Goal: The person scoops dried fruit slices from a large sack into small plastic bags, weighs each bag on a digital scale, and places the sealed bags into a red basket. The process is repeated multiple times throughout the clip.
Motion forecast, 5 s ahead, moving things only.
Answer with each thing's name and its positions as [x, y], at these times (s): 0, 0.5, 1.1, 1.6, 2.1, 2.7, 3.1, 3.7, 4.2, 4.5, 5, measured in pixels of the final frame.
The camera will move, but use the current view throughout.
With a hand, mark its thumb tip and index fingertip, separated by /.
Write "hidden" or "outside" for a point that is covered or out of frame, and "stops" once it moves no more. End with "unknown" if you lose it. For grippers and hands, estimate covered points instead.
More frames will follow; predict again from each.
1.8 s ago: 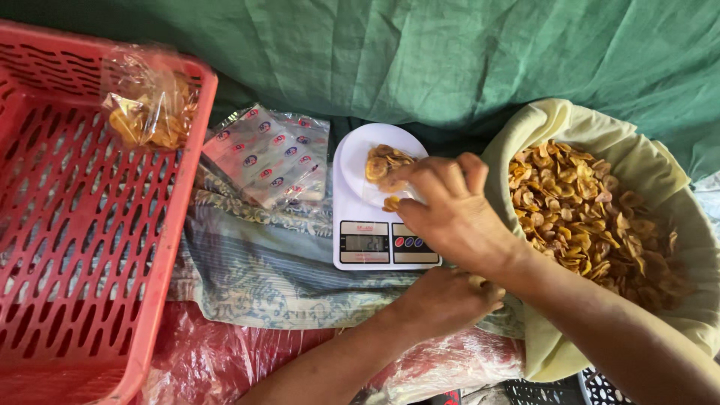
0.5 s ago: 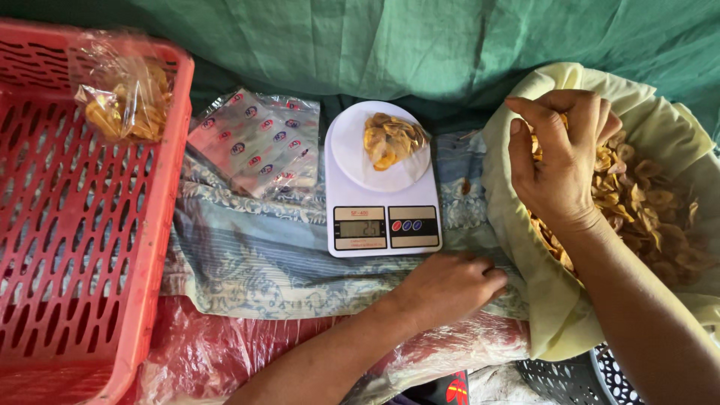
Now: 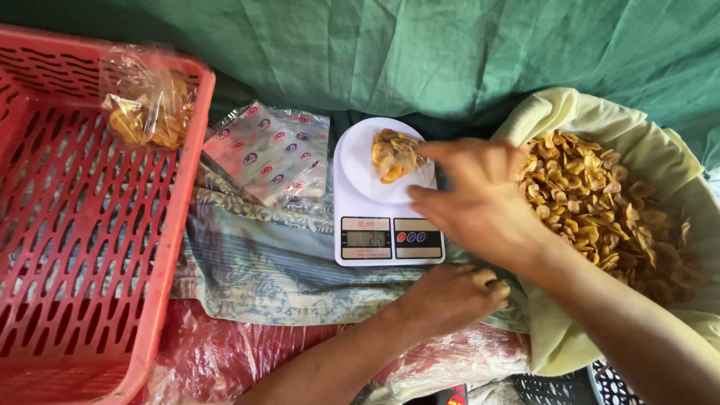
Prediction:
left hand: [498, 308]/[495, 294] [492, 297]/[498, 290] [484, 296]/[491, 290] [484, 297]/[484, 291] [482, 298]/[483, 291] stops
right hand: [423, 206]/[419, 194] [403, 180]/[393, 148] [413, 190]/[408, 181] [413, 183]/[403, 181] [415, 175]/[409, 169] [419, 177]/[421, 170] [422, 186]/[410, 173] [416, 192]/[410, 170] [423, 184]/[427, 179] [420, 189]/[430, 187] [557, 158]/[561, 161]

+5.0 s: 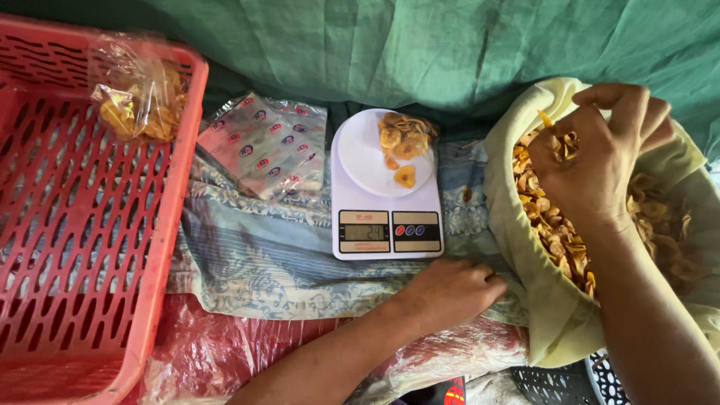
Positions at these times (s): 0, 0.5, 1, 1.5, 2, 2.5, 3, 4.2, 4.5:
clear plastic bag of dried fruit slices: [406, 142] [406, 142] [411, 143] [409, 188] [449, 180] [434, 164] [426, 176] [115, 133] [105, 141]
left hand: [486, 297]/[493, 289] [486, 293]/[497, 282] [400, 197]/[407, 178] [419, 156]/[404, 146] [439, 211]/[427, 121] [429, 192]/[421, 148] [425, 196]/[420, 166] [334, 143]/[337, 140] [332, 150]/[326, 134]
right hand: [563, 149]/[567, 153] [556, 158]/[568, 157] [461, 189]/[431, 181] [472, 180]/[479, 160] [494, 153]/[499, 145] [460, 164]/[458, 128] [452, 170]/[441, 149] [111, 114]/[87, 102] [120, 96]/[52, 61]

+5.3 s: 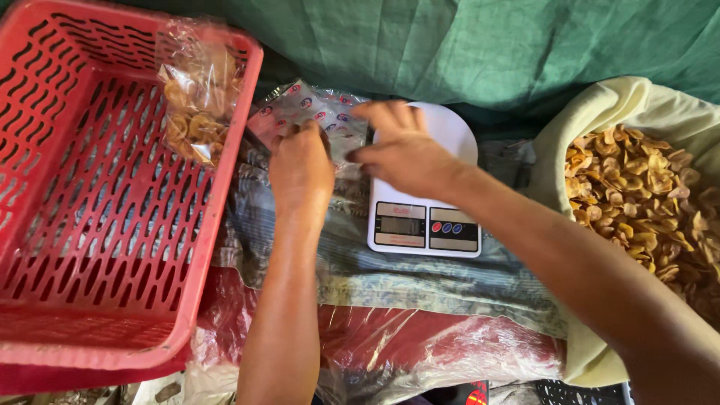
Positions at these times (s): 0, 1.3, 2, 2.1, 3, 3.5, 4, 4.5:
small clear plastic bag: [328, 133] [482, 163] [479, 220] [477, 223] [517, 148] [504, 176] [513, 187] [494, 200]
left hand: [318, 142]/[315, 137] [439, 157]/[441, 161] [485, 188]/[452, 201] [485, 180]/[453, 199] [525, 171]/[501, 98] [521, 195]/[508, 119] [525, 169]/[528, 162] [496, 206]/[491, 193]
right hand: [370, 176]/[353, 162] [542, 128]/[569, 90] [485, 169]/[498, 183] [491, 166]/[498, 175] [569, 128]/[565, 118] [528, 205]/[517, 173] [507, 232]/[489, 204] [536, 223]/[521, 209]

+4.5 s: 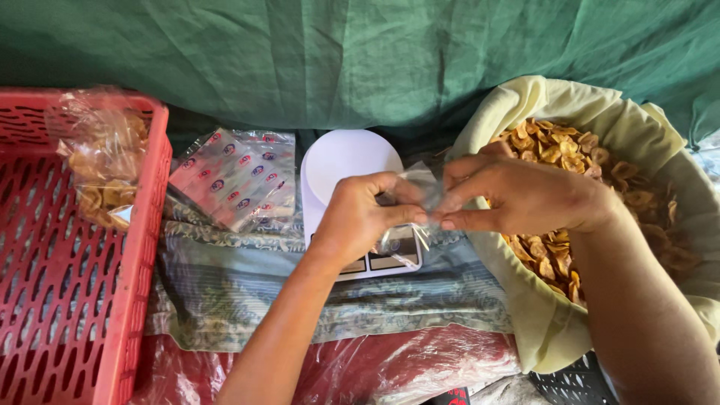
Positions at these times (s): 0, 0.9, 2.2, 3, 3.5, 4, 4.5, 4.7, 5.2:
small clear plastic bag: [414, 214] [470, 209] [463, 208] [472, 194] [478, 193] [478, 190] [466, 185] [468, 184] [477, 195]
left hand: [418, 219]/[413, 206] [456, 237]/[451, 230] [456, 226]/[458, 214] [459, 238]/[461, 227] [463, 238]/[464, 231] [462, 232]/[463, 226] [453, 227]/[450, 217] [454, 227]/[453, 216] [456, 233]/[458, 220]
right hand: [451, 232]/[438, 219] [533, 140]/[525, 129] [506, 208]/[501, 204] [548, 165]/[566, 127] [570, 147]/[571, 132] [570, 196]/[570, 188] [543, 190]/[547, 184] [546, 183]/[548, 179] [547, 153]/[546, 131]

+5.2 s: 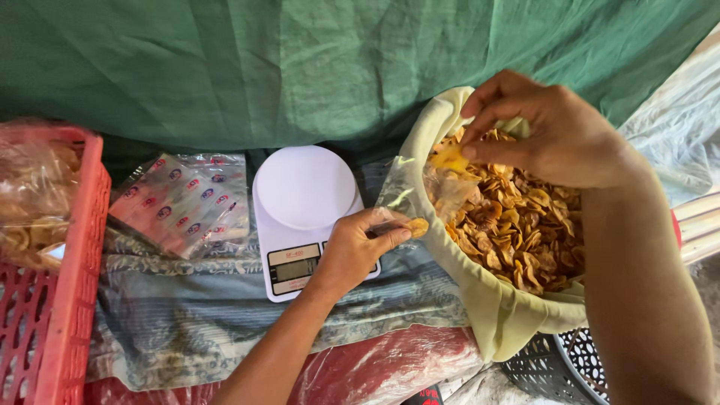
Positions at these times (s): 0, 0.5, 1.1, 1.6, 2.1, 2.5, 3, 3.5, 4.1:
small clear plastic bag: [422, 198] [413, 205] [408, 201] [412, 207] [414, 207] [421, 211] stops
handful of dried fruit slices: hidden hidden hidden hidden hidden [519, 139] [441, 187] [445, 180] [437, 206]
left hand: [407, 235]/[408, 224] [407, 236]/[409, 221] [411, 247]/[413, 210] [413, 241]/[411, 230] [409, 238]/[405, 230] [411, 242]/[408, 229] stops
right hand: [471, 155]/[467, 136] [423, 189]/[417, 176] [422, 181]/[402, 167] [485, 166]/[485, 158] [475, 194]/[478, 185] [534, 146]/[527, 132] [451, 191]/[457, 175] [457, 187]/[468, 172] [446, 205]/[463, 189]

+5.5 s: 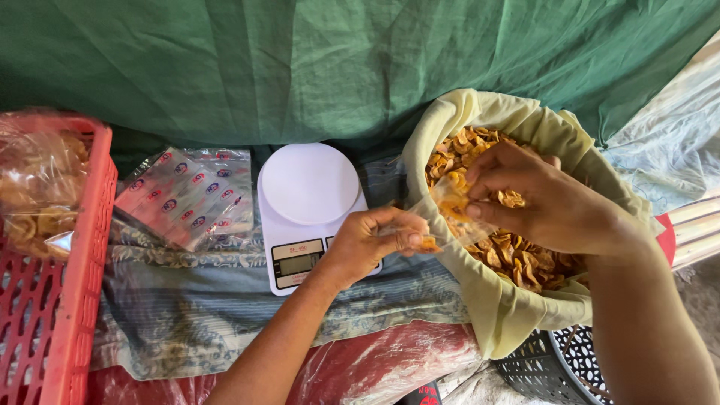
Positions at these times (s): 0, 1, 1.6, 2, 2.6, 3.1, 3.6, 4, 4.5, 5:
small clear plastic bag: [441, 219] [434, 232] [432, 228] [434, 224] [418, 212] [419, 224] [419, 229] [419, 231] [428, 209] [428, 207]
handful of dried fruit slices: [459, 204] [470, 238] [472, 228] [465, 204] [437, 218] [460, 186] [445, 226] hidden hidden hidden
left hand: [419, 238]/[424, 228] [412, 235]/[416, 228] [408, 227]/[412, 222] [410, 225]/[418, 221] [405, 223]/[411, 200] [406, 222]/[409, 217] [410, 224]/[413, 217] [407, 216]/[417, 198] [417, 250]/[421, 218] [419, 250]/[423, 220]
right hand: [475, 216]/[474, 197] [490, 254]/[485, 238] [485, 239]/[492, 224] [478, 212]/[480, 195] [443, 227]/[443, 217] [477, 196]/[473, 182] [449, 233]/[449, 222] [448, 230]/[447, 220] [498, 146]/[491, 125] [477, 183]/[452, 171]

